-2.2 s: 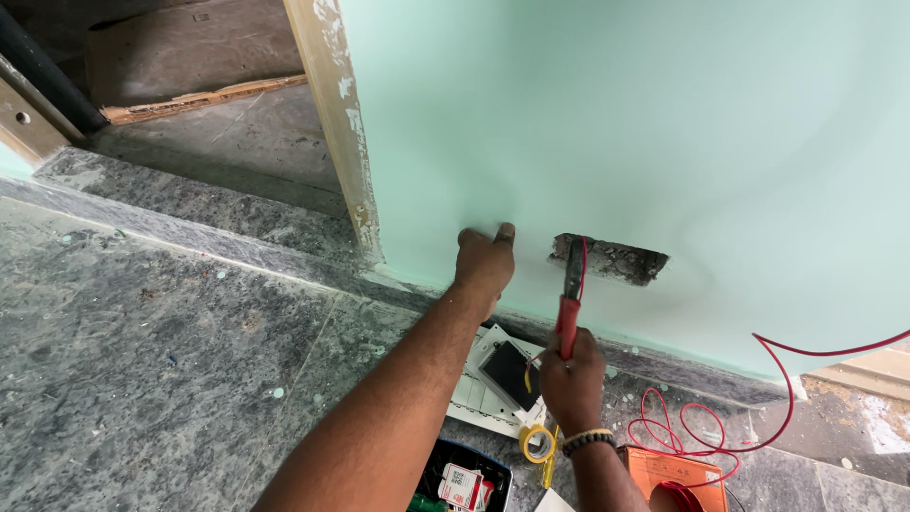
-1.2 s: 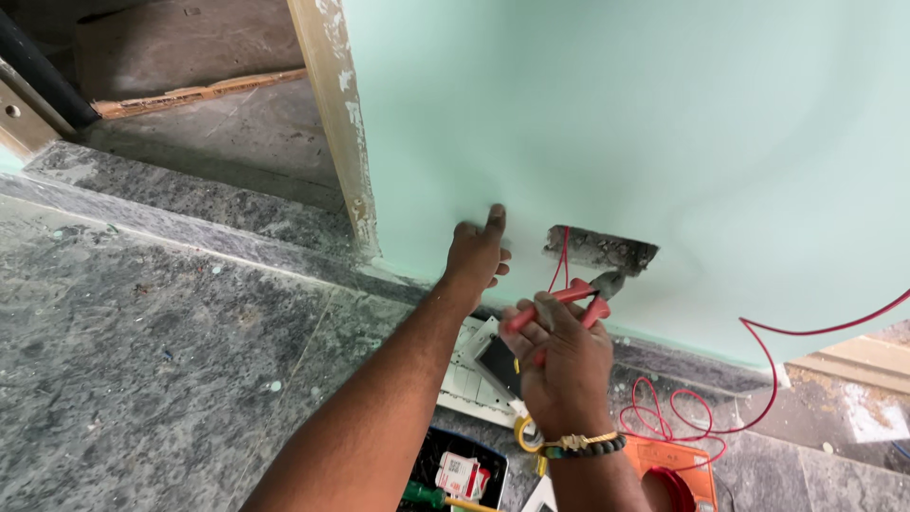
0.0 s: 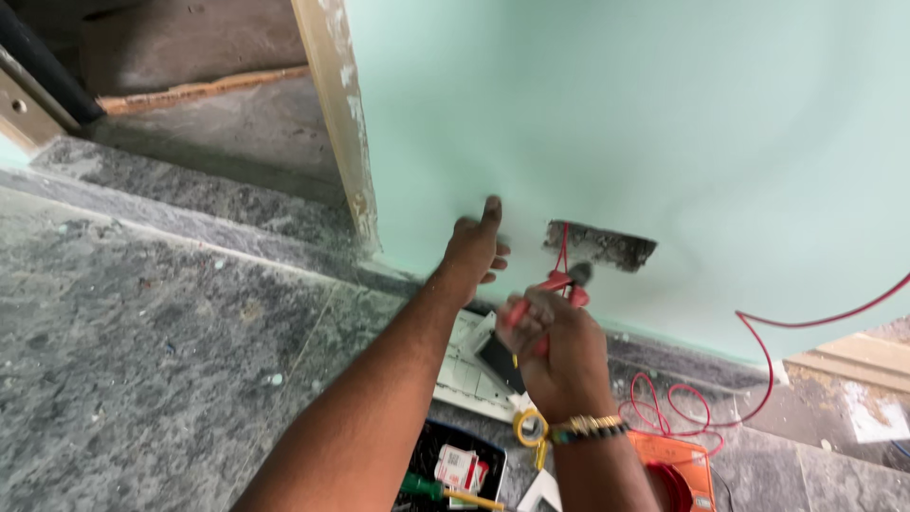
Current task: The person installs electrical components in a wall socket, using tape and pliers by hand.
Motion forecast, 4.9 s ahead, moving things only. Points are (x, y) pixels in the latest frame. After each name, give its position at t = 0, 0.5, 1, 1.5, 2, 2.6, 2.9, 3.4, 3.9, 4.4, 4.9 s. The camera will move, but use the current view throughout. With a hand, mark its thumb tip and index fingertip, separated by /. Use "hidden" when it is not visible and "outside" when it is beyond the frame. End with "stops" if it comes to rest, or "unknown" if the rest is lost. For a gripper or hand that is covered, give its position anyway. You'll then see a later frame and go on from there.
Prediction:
red-handled pliers: (560, 296) (535, 272) (547, 286) (518, 321) (505, 315) (534, 310) (534, 305) (530, 307) (515, 302) (516, 301) (522, 309)
left hand: (491, 203)/(492, 235) (490, 203)/(493, 234) (494, 205)/(493, 236) (492, 208)/(488, 237) (493, 218)/(497, 253) (546, 274)/(540, 279) (547, 271)/(543, 276) (543, 269)/(540, 276) (534, 274)/(535, 273) stops
right hand: (531, 289)/(532, 285) (539, 278)/(538, 270) (531, 294)/(526, 288) (502, 357)/(513, 317) (491, 346)/(503, 317) (511, 357)/(510, 315) (512, 352)/(509, 317) (503, 345)/(503, 314) (479, 347)/(503, 306) (489, 343)/(502, 320) (502, 345)/(502, 334)

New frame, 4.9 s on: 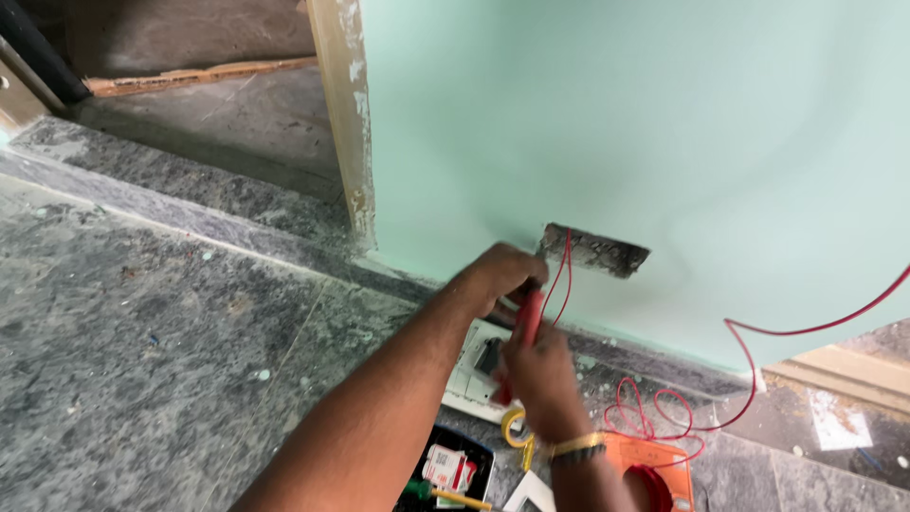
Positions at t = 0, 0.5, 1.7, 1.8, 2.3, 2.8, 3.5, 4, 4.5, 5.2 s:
red-handled pliers: (528, 316) (502, 339) (554, 338) (553, 338) (555, 338) (494, 359) (488, 363) (481, 358) (489, 359) (491, 357)
left hand: (543, 278)/(538, 286) (511, 248)/(514, 249) (545, 243)/(524, 249) (547, 242)/(523, 253) (548, 235)/(536, 254) (521, 316)/(518, 324) (519, 320)/(509, 326) (514, 313)/(502, 321) (526, 317)/(515, 327) (529, 314)/(513, 322)
right hand: (507, 351)/(507, 341) (500, 405)/(488, 334) (538, 376)/(530, 341) (538, 378)/(527, 344) (536, 376)/(526, 342) (543, 332)/(542, 330) (553, 239)/(544, 239) (601, 287)/(608, 294) (538, 261)/(542, 246) (547, 252)/(548, 252)

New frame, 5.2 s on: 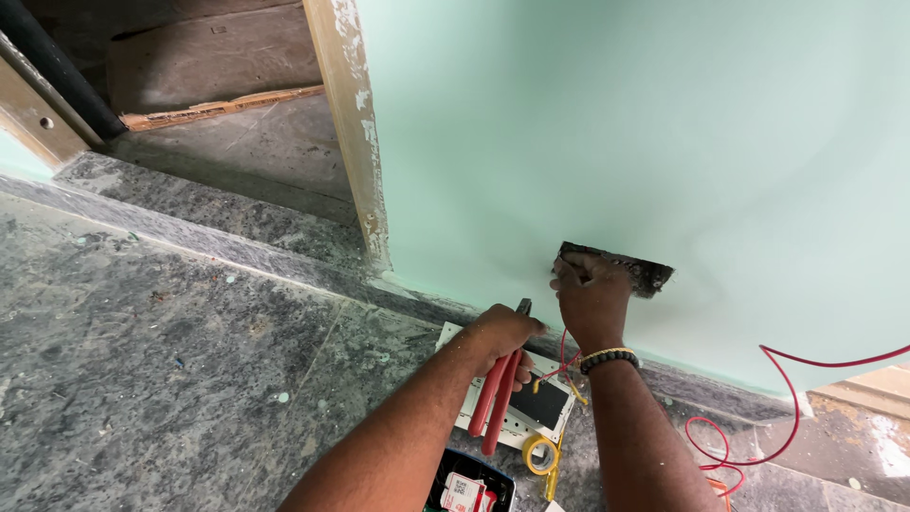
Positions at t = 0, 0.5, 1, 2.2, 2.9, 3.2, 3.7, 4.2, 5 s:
red-handled pliers: (505, 371) (505, 371) (502, 370) (546, 340) (548, 334) (512, 372) (554, 330) (547, 324) (584, 362)
left hand: (543, 327)/(527, 335) (543, 328)/(527, 336) (540, 327)/(524, 335) (552, 285)/(552, 307) (545, 277)/(553, 294) (528, 274)/(535, 281) (551, 277)/(556, 284) (546, 273)/(551, 282) (564, 271)/(546, 273)
right hand: (560, 265)/(561, 264) (565, 266)/(559, 262) (566, 262)/(561, 262) (518, 386)/(507, 367) (528, 372)/(524, 360) (517, 442)/(491, 372) (537, 381)/(531, 336) (523, 355)/(526, 364) (584, 408)/(558, 375)

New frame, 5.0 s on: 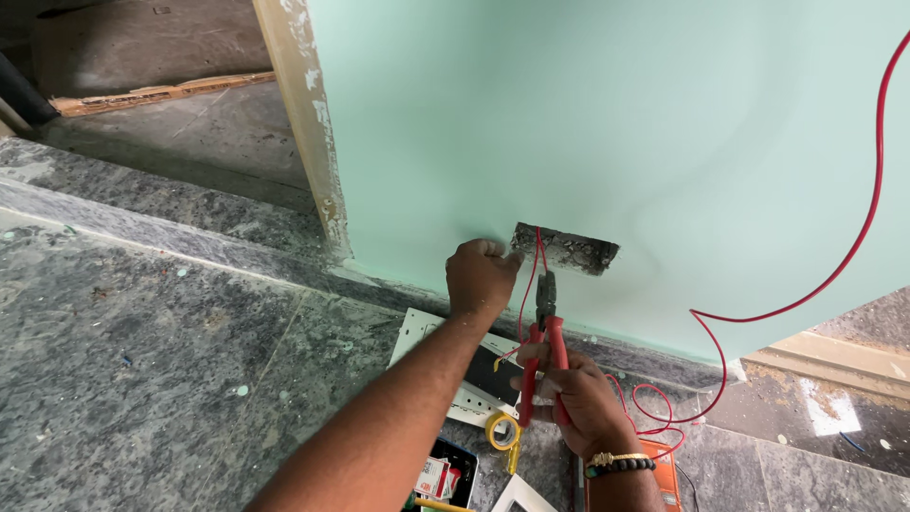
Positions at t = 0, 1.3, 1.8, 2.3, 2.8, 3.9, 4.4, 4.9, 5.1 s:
red-handled pliers: (546, 341) (515, 310) (507, 369) (549, 418) (530, 443) stops
green and yellow screwdriver: (417, 501) (417, 501) (417, 501) (417, 501) (500, 432) (584, 333) (561, 324) (584, 310) (579, 300)
pair of short red wires with yellow taped ends: (528, 296) (528, 296) (528, 296) (528, 296) (528, 296) (499, 280) (513, 289) (543, 299) (554, 300)
black electrical module with white faceplate: (495, 374) (495, 374) (495, 374) (495, 374) (495, 374) (495, 374) (495, 393) (494, 412) (491, 425)
left hand: (524, 254)/(507, 258) (512, 256)/(511, 263) (498, 278)/(500, 283) (488, 320)/(479, 320) (533, 378)/(533, 380) (533, 266)/(519, 280) (527, 324)/(520, 323) (556, 369)/(538, 372) (559, 376)/(542, 378)
right hand: (547, 385)/(522, 355) (502, 357)/(498, 335) (511, 408)/(507, 406) (532, 422)/(537, 423) (542, 377)/(545, 386) (584, 322)/(597, 291) (549, 312)/(554, 280) (578, 320)/(551, 286) (566, 298)/(551, 267)

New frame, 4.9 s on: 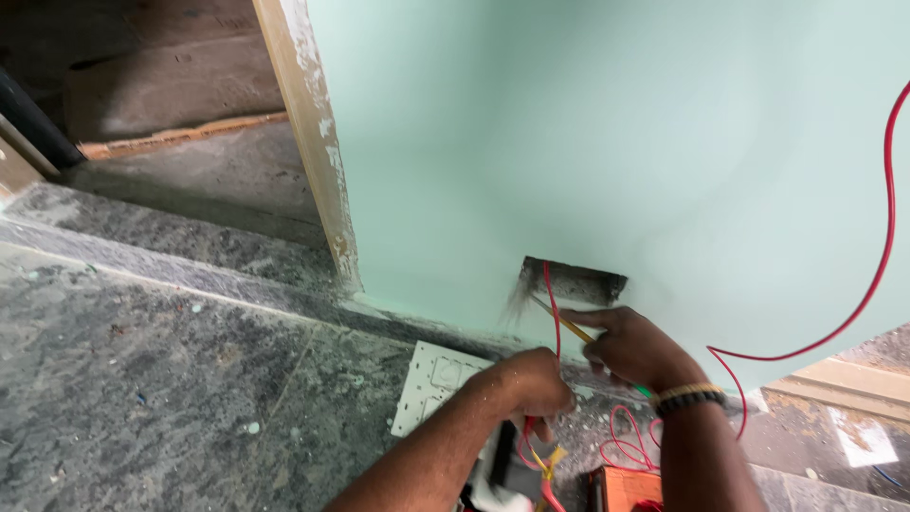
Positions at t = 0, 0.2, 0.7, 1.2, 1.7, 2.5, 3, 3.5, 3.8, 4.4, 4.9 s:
green and yellow screwdriver: (600, 348) (593, 338) (598, 334) (595, 330) (611, 313) (611, 364) (606, 380) (601, 388) (605, 387) (627, 362) (588, 369)
pair of short red wires with yellow taped ends: (556, 348) (562, 349) (558, 351) (558, 353) (549, 352) (536, 344) (531, 348) (535, 349) (533, 350) (532, 358) (524, 347)
black electrical module with white faceplate: (509, 464) (502, 475) (502, 466) (493, 462) (482, 460) (472, 445) (480, 455) (479, 455) (480, 451) (482, 462) (483, 453)
left hand: (573, 407)/(554, 409) (576, 414)/(559, 415) (573, 407)/(551, 409) (570, 406)/(548, 409) (562, 405)/(539, 410) (544, 404)/(529, 399) (535, 405)/(529, 396) (538, 397)/(533, 391) (543, 396)/(535, 393) (541, 395)/(534, 395) (539, 382)/(530, 380)
right hand: (594, 355)/(566, 319) (581, 332)/(566, 300) (582, 334)/(568, 297) (573, 311)/(567, 280) (580, 308)/(579, 283) (604, 337)/(608, 319) (586, 358)/(578, 357) (605, 376)/(586, 371) (604, 376)/(590, 373) (623, 339)/(606, 335) (588, 352)/(568, 349)

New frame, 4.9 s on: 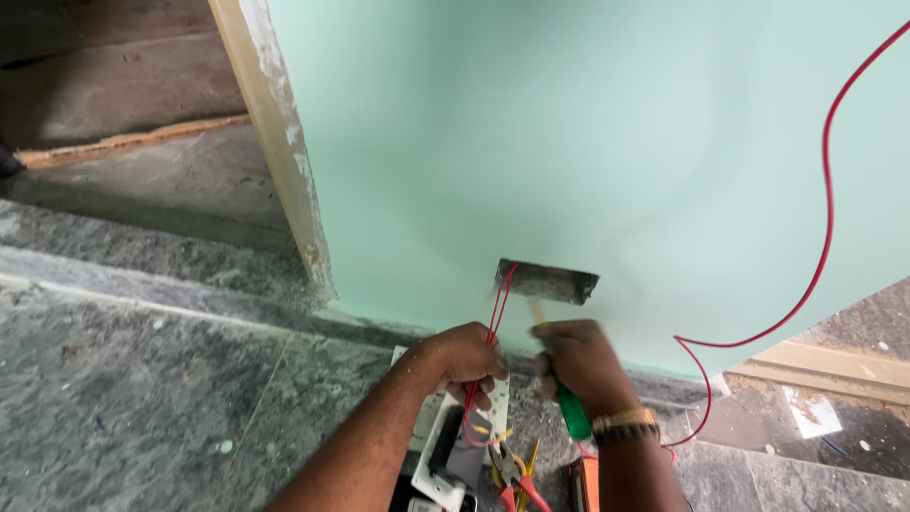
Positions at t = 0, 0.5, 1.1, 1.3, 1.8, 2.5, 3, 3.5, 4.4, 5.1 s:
green and yellow screwdriver: (552, 358) (533, 371) (547, 336) (555, 336) (566, 324) (543, 336) (569, 349) (514, 366) (502, 358) (549, 311)
pair of short red wires with yellow taped ends: (489, 341) (496, 341) (491, 338) (493, 337) (493, 335) (492, 334) (482, 327) (475, 321) (472, 316) (469, 308)
left hand: (506, 374)/(498, 372) (511, 371)/(504, 370) (503, 372)/(497, 370) (507, 368)/(501, 367) (507, 365)/(501, 366) (509, 362)/(501, 362) (503, 344)/(499, 346) (495, 312)/(493, 306) (494, 314)/(493, 323) (487, 301)/(478, 305)
right hand: (553, 342)/(534, 340) (528, 357)/(516, 365) (536, 316)/(535, 343) (548, 332)/(539, 335) (558, 315)/(562, 324) (533, 332)/(529, 330) (559, 341)/(553, 358) (507, 349)/(495, 355) (491, 346)/(494, 349) (539, 303)/(546, 313)

